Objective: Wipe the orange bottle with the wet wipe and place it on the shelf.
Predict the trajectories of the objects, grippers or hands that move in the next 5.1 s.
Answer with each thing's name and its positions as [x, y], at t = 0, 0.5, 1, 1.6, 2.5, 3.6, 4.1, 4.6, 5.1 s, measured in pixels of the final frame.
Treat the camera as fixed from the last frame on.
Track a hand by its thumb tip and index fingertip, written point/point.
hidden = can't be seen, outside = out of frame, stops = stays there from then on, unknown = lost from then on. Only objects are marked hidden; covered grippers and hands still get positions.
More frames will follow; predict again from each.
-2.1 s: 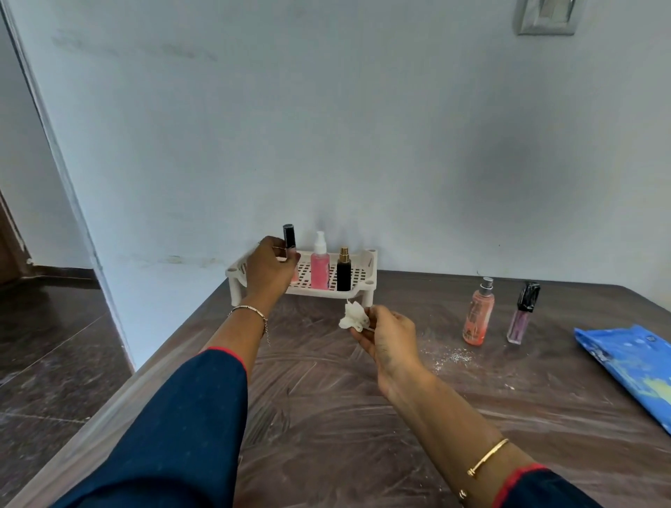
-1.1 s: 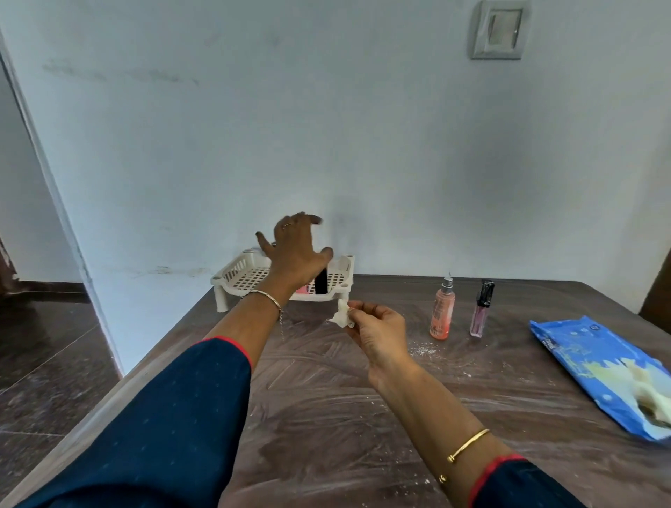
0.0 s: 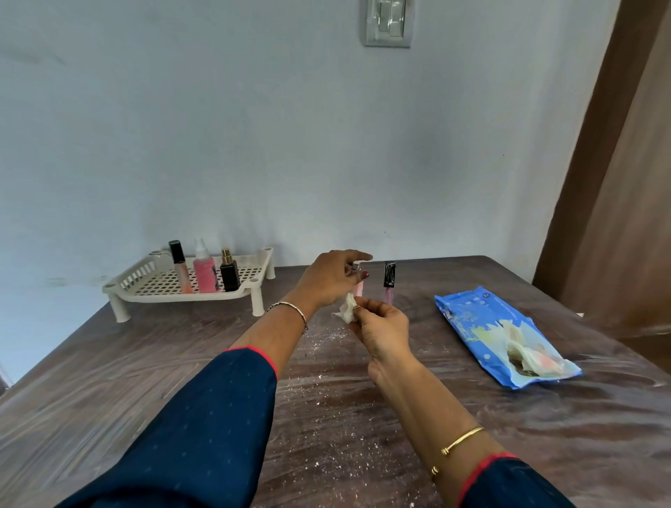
orange spray bottle: [359, 285] [348, 298] [312, 347] [272, 466] [272, 474] [291, 491] [297, 490] [302, 465] [317, 482]
crumpled white wet wipe: [347, 308] [362, 308] [347, 336] [303, 433] outside [285, 459] [296, 435] outside [307, 493]
left hand: [369, 272]/[372, 258] [349, 265]/[359, 259] [324, 293]/[314, 291] [285, 386]/[278, 372] [290, 392]/[282, 386] [311, 408]/[301, 390] [319, 411]/[307, 391] [328, 399]/[311, 385] [345, 402]/[329, 393]
right hand: [347, 308]/[350, 301] [363, 313]/[364, 304] [347, 343]/[353, 327] [311, 439]/[306, 429] outside [303, 481]/[295, 462] [314, 475]/[294, 446] outside [332, 449]/[320, 418]

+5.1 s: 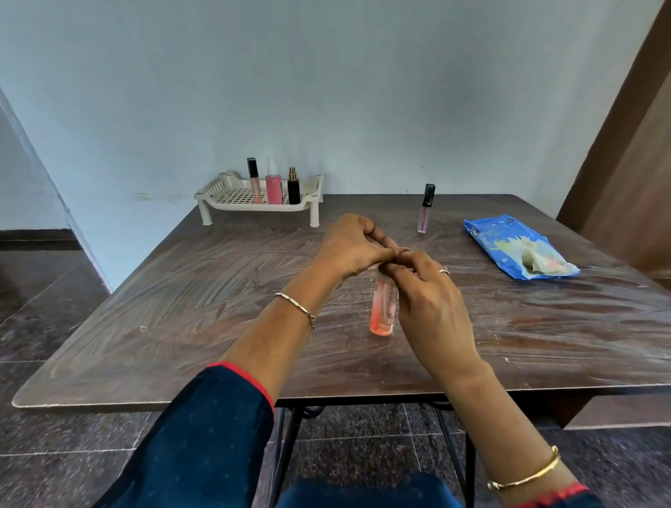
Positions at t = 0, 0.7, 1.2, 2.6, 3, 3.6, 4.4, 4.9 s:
orange spray bottle: [384, 302] [380, 304] [377, 309] [390, 301] [396, 290] [402, 301] [401, 306] [410, 288]
crumpled white wet wipe: [377, 309] [391, 276] [387, 280] [398, 265] [391, 321] [396, 301] [403, 274] [402, 317]
left hand: [404, 257]/[394, 251] [387, 261]/[386, 251] [380, 273]/[386, 261] [408, 257]/[397, 247] [415, 254]/[400, 246] [415, 255]/[402, 250] [414, 260]/[396, 250] [433, 254]/[409, 249]
right hand: [394, 284]/[387, 265] [378, 281]/[389, 268] [374, 285]/[368, 272] [399, 290]/[395, 270] [404, 335]/[395, 323] [407, 288]/[401, 267] [403, 304]/[398, 279] [420, 339]/[408, 321]

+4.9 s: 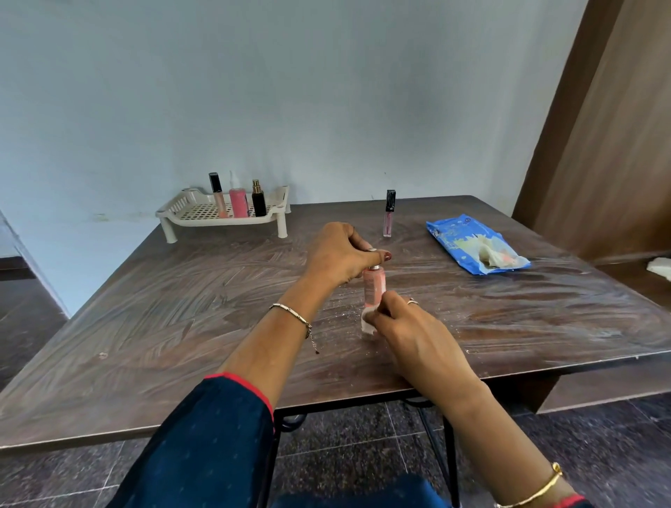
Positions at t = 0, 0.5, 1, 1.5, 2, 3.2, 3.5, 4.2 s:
orange spray bottle: [373, 290] [364, 292] [357, 303] [337, 298] [338, 295] [304, 291] [302, 288] [321, 301]
crumpled white wet wipe: [368, 319] [365, 316] [351, 298] [345, 332] [348, 343] [354, 286] [344, 299] [333, 277]
left hand: [392, 256]/[370, 253] [371, 255]/[353, 251] [357, 264]/[353, 254] [332, 269]/[339, 256] [351, 310]/[341, 258] [329, 299]/[319, 276] [331, 306]/[321, 280] [340, 308]/[324, 284]
right hand: [386, 339]/[374, 323] [377, 327]/[365, 316] [366, 296]/[354, 289] [361, 333]/[344, 329] [367, 342]/[347, 339] [341, 299]/[347, 290] [328, 307]/[342, 301] [343, 290]/[335, 272]

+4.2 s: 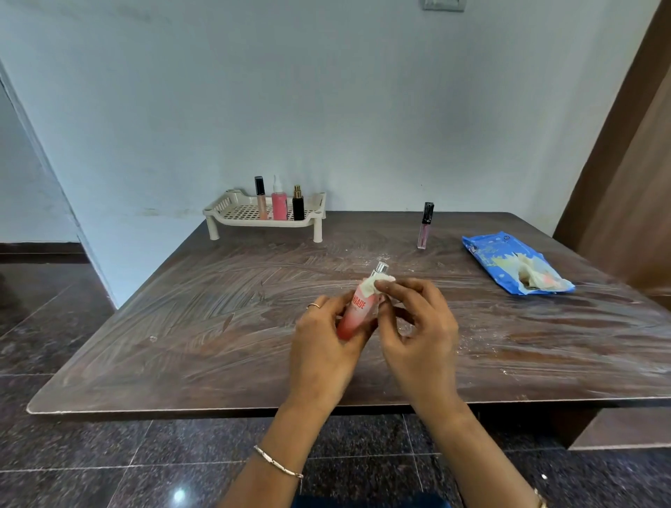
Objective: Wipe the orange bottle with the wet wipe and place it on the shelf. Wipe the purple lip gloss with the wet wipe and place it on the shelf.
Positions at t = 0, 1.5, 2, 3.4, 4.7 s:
orange spray bottle: [360, 307] [336, 290] [279, 246] [244, 196] [245, 199]
crumpled white wet wipe: [374, 284] [359, 247] [292, 221] [282, 221] [414, 228]
left hand: [378, 316]/[364, 291] [346, 298]/[333, 275] [298, 248]/[285, 247] [255, 205]/[246, 205] [403, 196]/[406, 195]
right hand: [384, 298]/[377, 279] [368, 270]/[351, 259] [296, 229]/[293, 216] [286, 226]/[284, 217] [417, 240]/[418, 229]

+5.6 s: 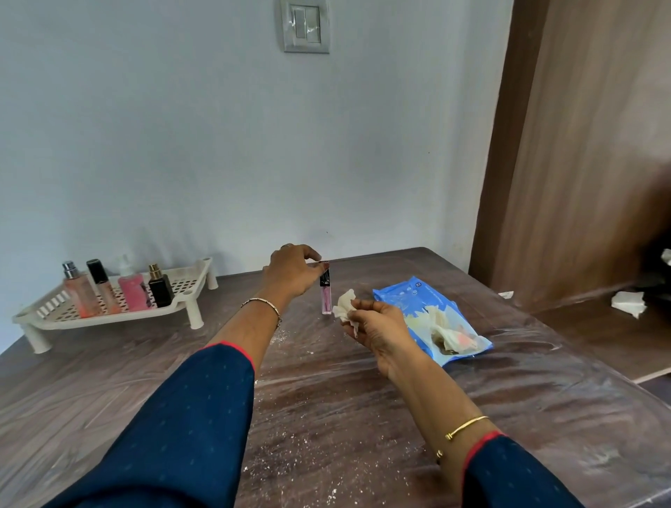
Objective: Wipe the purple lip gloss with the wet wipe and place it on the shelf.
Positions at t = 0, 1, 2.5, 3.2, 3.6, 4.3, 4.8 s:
purple lip gloss with black cap: [325, 289] [296, 309] [225, 470] [238, 461] [237, 450] [241, 452] [240, 446]
crumpled white wet wipe: [345, 307] [331, 310] [221, 423] [225, 441] [270, 442] [223, 458] [226, 498]
left hand: [329, 261]/[320, 258] [290, 275]/[289, 273] [212, 436]/[231, 388] [208, 428]/[224, 398] [191, 422]/[227, 399] [193, 403]/[230, 399] [193, 397]/[226, 405]
right hand: [347, 317]/[348, 304] [333, 303]/[330, 308] [231, 429]/[209, 418] [240, 430]/[229, 421] [283, 451]/[275, 429] [252, 470]/[241, 453] [248, 498]/[251, 499]

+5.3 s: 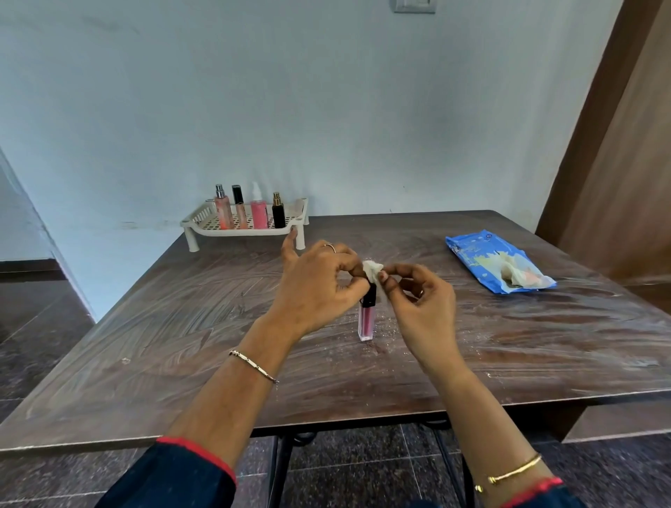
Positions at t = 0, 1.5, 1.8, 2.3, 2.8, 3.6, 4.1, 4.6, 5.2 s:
purple lip gloss with black cap: [367, 310] [369, 311] [369, 314] [369, 310] [355, 310] [349, 303] [355, 312] [355, 307] [351, 305]
crumpled white wet wipe: [372, 271] [379, 306] [372, 280] [369, 338] [383, 326] [353, 336] [354, 292] [355, 332] [350, 331]
left hand: [370, 275]/[363, 280] [372, 289]/[372, 277] [369, 284]/[373, 276] [366, 290]/[371, 279] [348, 291]/[348, 281] [339, 283]/[342, 275] [347, 284]/[350, 278] [343, 284]/[349, 276] [341, 281]/[347, 275]
right hand: [378, 278]/[379, 271] [387, 314]/[380, 313] [375, 296]/[376, 286] [378, 341]/[373, 341] [379, 322]/[385, 330] [364, 337]/[360, 339] [364, 294]/[355, 284] [365, 327]/[362, 328] [362, 329]/[364, 331]

